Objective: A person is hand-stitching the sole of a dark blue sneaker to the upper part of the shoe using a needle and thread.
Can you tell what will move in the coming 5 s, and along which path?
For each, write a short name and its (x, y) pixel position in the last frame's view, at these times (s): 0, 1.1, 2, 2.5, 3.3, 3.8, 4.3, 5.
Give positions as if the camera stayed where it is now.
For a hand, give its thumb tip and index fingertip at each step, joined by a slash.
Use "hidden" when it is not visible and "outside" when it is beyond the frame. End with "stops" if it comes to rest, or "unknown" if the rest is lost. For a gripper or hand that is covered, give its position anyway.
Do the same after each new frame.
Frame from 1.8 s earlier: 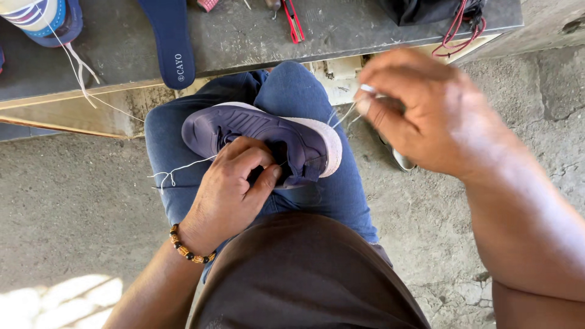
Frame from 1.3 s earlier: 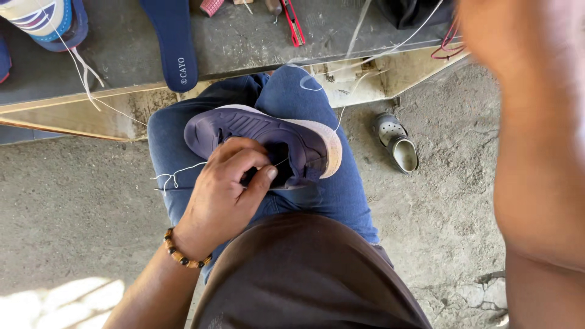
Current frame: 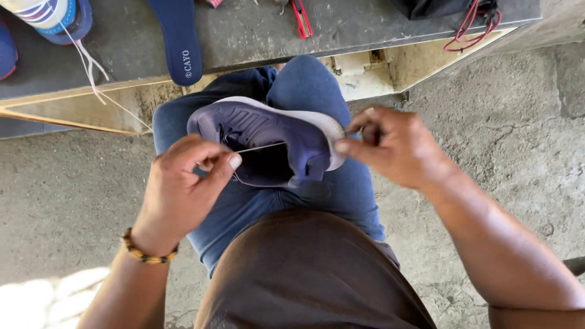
dark blue sneaker: (267, 139) (272, 136) (263, 139) (263, 138) (261, 134) (263, 129) (262, 128) (264, 124)
stitching awl: (369, 134) (359, 152) (333, 149) (332, 149) (334, 145) (334, 129) (339, 129) (368, 120)
white stitching thread: (256, 148) (223, 138) (223, 138) (223, 138) (204, 141) (181, 152) (170, 187) (197, 182)
left hand: (235, 160)/(231, 162) (304, 160)/(293, 170) (306, 168)/(282, 175) (304, 168)/(278, 174) (266, 151)/(279, 142) (270, 149)/(272, 151) (282, 147)/(287, 146) (286, 149)/(296, 134)
right hand: (340, 149)/(348, 139) (371, 162)/(345, 140) (350, 161)/(334, 150) (348, 163)/(332, 147) (337, 141)/(342, 146) (339, 131)/(333, 124) (340, 135)/(344, 128) (337, 145)/(375, 123)

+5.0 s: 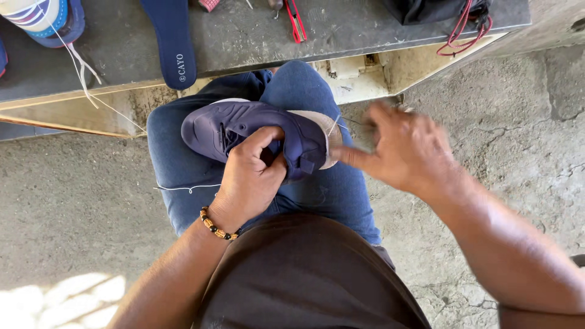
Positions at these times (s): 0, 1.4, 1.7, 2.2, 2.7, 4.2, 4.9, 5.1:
dark blue sneaker: (261, 130) (266, 131) (265, 130) (265, 130) (266, 129) (209, 145) (264, 137) (265, 134)
stitching awl: (364, 125) (357, 125) (354, 136) (354, 136) (357, 139) hidden (390, 133) (354, 135)
white stitching thread: (194, 187) (212, 149) (213, 151) (213, 151) (212, 150) (441, 84) (210, 156) (212, 154)
left hand: (283, 154)/(293, 140) (269, 163)/(283, 155) (277, 165)/(288, 155) (277, 163)/(288, 154) (276, 161)/(287, 151) (475, 90)/(498, 80) (312, 188)/(295, 152) (318, 182)/(280, 168)
right hand: (334, 150)/(371, 128) (365, 129)/(352, 116) (356, 138)/(345, 132) (370, 137)/(354, 131) (368, 139)/(354, 138) (404, 106)/(404, 122) (378, 138)/(371, 106) (357, 146)/(329, 111)

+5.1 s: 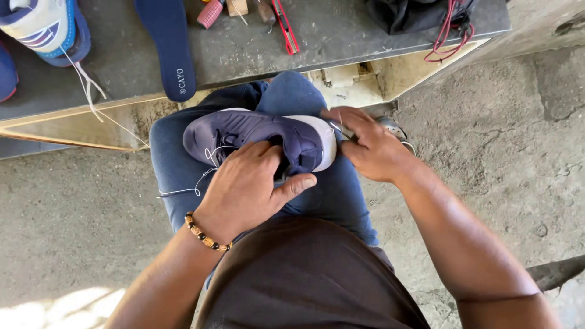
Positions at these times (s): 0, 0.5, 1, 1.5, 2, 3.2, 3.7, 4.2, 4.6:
stitching awl: (347, 135) (374, 137) (358, 138) hidden hidden (338, 144) (325, 146) (330, 136) (335, 126)
white stitching thread: (212, 157) (350, 146) (339, 134) (263, 147) (225, 132) (199, 157) (199, 157) (199, 157) (208, 138)
left hand: (313, 179)/(277, 169) (324, 185)/(296, 149) (236, 182)/(225, 203) (245, 152)/(222, 164) (231, 141)/(209, 117) (302, 158)/(288, 163) (303, 164)/(294, 169) (297, 148)/(292, 150) (183, 132)/(184, 127)
right hand: (351, 146)/(323, 113) (347, 150)/(347, 121) (321, 149)/(348, 145) (321, 152)/(348, 147) (375, 140)/(360, 112) (358, 156)/(330, 137) (345, 150)/(324, 149) (332, 134)/(333, 137) (338, 130)/(329, 123)

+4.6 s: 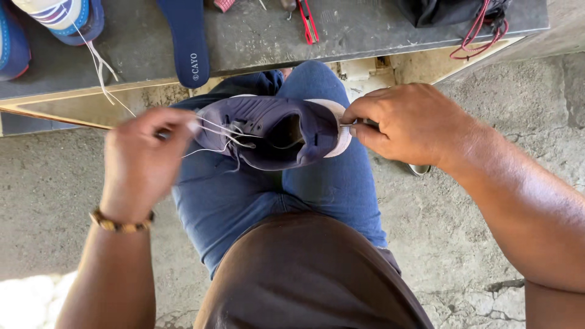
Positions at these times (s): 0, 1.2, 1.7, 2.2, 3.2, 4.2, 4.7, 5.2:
dark blue sneaker: (272, 130) (279, 126) (271, 123) (272, 121) (277, 129) (275, 121) (281, 126) (237, 122)
stitching awl: (352, 125) (350, 128) (348, 129) (368, 123) (371, 134) (366, 127) (373, 134) hidden
white stitching thread: (219, 131) (193, 130) (188, 155) (190, 153) (263, 124) (252, 105) (237, 95) (390, 119)
left hand: (194, 124)/(196, 118) (280, 142)/(284, 138) (284, 136)/(294, 130) (289, 141)/(291, 144) (229, 127)/(229, 131) (284, 144)/(291, 129) (303, 130)/(305, 112) (376, 91)/(375, 97)
right hand: (356, 130)/(345, 122) (357, 133)/(348, 125) (343, 135)/(352, 125) (339, 137)/(383, 121) (333, 139)/(355, 135) (379, 129)/(363, 120) (373, 141)/(365, 143) (372, 118)/(369, 105)

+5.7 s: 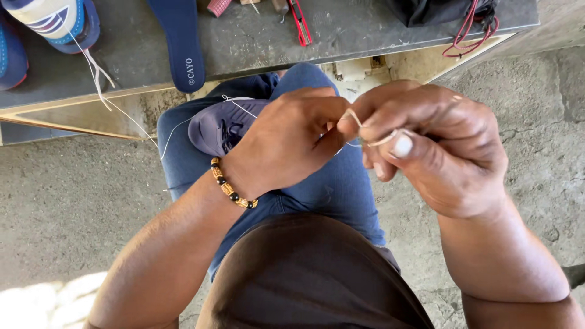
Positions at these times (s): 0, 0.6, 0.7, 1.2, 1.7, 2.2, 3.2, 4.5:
dark blue sneaker: (229, 126) (229, 126) (229, 126) (271, 133) (275, 133) (267, 129) (264, 125) (256, 130)
stitching awl: hidden hidden hidden hidden (381, 154) (359, 135) (350, 143) (324, 139)
white stitching thread: (364, 130) (306, 46) (296, 56) (248, 119) (275, 132) (280, 139) (178, 165) (178, 165)
left hand: (361, 120)/(335, 136) (307, 65)/(311, 32) (299, 69)/(302, 50) (274, 140)/(278, 130) (259, 134)/(236, 155) (278, 148)/(260, 152) (300, 152)/(312, 137) (297, 160)/(305, 151)
right hand: (396, 143)/(371, 129) (359, 110)/(348, 107) (394, 118)/(380, 104) (376, 113)/(371, 85) (366, 119)/(351, 110) (322, 146)/(354, 136) (355, 154)/(339, 132) (346, 149)/(329, 142)

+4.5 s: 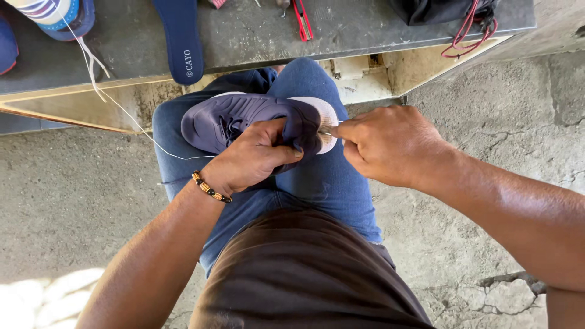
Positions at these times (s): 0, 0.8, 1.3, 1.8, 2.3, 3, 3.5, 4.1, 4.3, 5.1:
dark blue sneaker: (260, 121) (271, 115) (265, 111) (266, 112) (270, 117) (270, 118) (268, 118) (269, 116) (266, 109) (232, 112)
stitching awl: (329, 133) (345, 110) (345, 116) (360, 137) (365, 127) (364, 112) (358, 117) (360, 123) (371, 118) (419, 121)
white stitching thread: (178, 157) (268, 116) (188, 153) (192, 153) (252, 106) (264, 118) (266, 120) (273, 118) (361, 113) (372, 151)
left hand: (301, 153)/(309, 143) (242, 121)/(247, 118) (288, 135)/(286, 136) (286, 137)/(294, 121) (200, 104)/(214, 97) (231, 116)/(231, 96) (234, 117)/(235, 94) (245, 113)/(251, 89) (312, 119)/(315, 86) (348, 123)/(360, 95)
right hand: (351, 143)/(333, 136) (351, 112)/(347, 106) (340, 127)/(353, 111) (340, 155)/(357, 160) (332, 130)/(351, 129) (367, 110)/(353, 108) (366, 116)/(354, 114) (367, 126)/(359, 117) (385, 131)/(369, 125) (375, 119)/(358, 116)

